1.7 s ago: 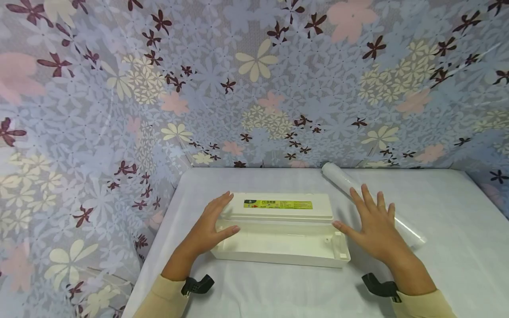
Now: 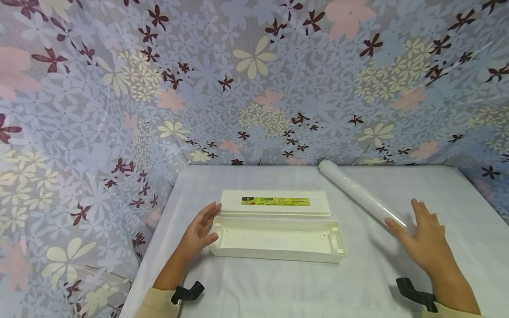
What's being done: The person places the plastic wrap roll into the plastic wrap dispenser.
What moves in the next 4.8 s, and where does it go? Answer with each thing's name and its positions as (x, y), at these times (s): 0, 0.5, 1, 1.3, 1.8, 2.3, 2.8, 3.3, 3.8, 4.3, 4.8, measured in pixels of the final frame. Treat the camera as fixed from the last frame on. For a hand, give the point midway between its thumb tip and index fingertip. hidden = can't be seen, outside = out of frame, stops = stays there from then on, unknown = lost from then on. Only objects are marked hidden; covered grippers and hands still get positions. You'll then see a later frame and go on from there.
left hand: (224, 217) (227, 221) (232, 226) stops
right hand: (406, 208) (409, 211) (403, 214) (404, 217) (406, 219) (406, 219) (406, 218) (405, 219) (405, 216) (408, 214) (408, 213)

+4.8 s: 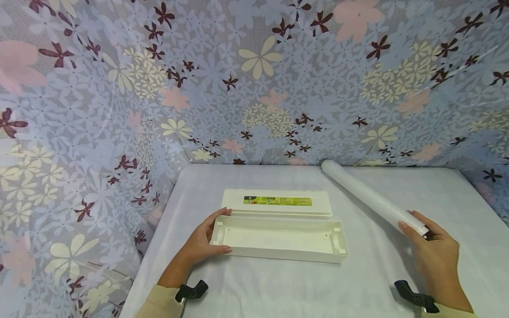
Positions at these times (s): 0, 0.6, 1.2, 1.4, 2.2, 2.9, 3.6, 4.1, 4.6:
plastic wrap roll: (374, 198) (376, 198) (375, 196) (374, 196) (370, 195) (364, 194) (360, 194) (355, 196) (351, 198)
right hand: (410, 215) (414, 214) (414, 213) (414, 212) (411, 211) (407, 209) (406, 209) (400, 209) (396, 209)

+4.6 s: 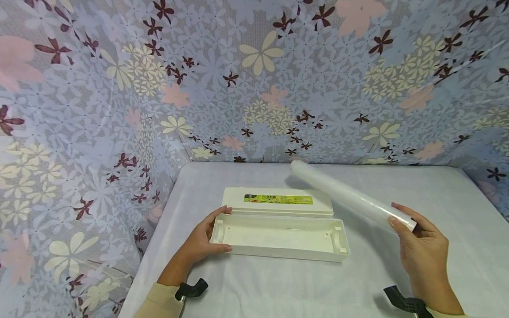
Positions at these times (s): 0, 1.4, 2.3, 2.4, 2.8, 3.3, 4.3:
plastic wrap roll: (352, 196) (338, 202) (329, 206) (327, 207) (322, 208) (317, 212) (309, 217)
right hand: (398, 208) (389, 211) (381, 213) (380, 213) (376, 215) (372, 216) (363, 219)

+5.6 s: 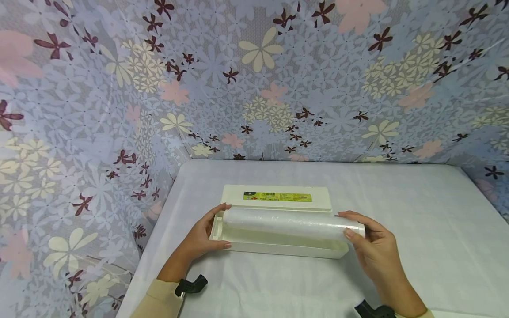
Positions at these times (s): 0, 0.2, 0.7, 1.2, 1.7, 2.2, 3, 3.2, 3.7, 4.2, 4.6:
plastic wrap roll: (294, 223) (292, 225) (288, 227) (283, 230) (281, 230) stops
right hand: (349, 220) (348, 221) (342, 223) (337, 223) (334, 224) (332, 223) (330, 228) (330, 228) (329, 231) (328, 234) (326, 236)

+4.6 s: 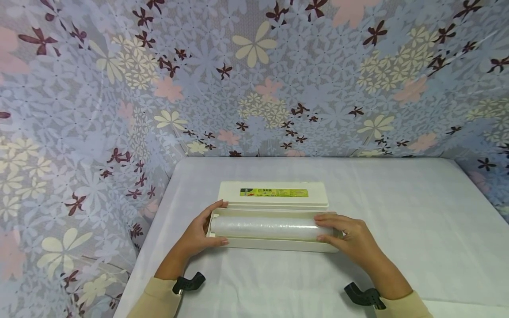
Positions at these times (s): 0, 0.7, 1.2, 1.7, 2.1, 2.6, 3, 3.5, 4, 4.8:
right hand: (322, 231) (321, 231) (319, 230) (321, 228) (324, 227) (325, 226) (328, 226) stops

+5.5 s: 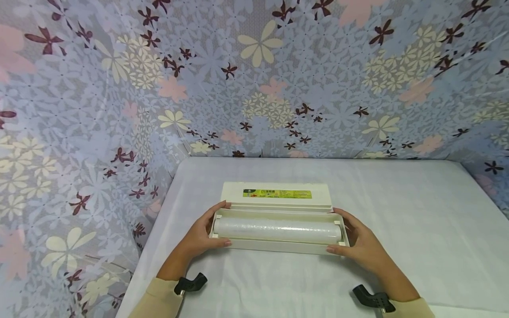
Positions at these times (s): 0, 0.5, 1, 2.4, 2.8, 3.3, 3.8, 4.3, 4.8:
left hand: (236, 220) (235, 220) (234, 216) (217, 188) (222, 188) (233, 189) (239, 193) stops

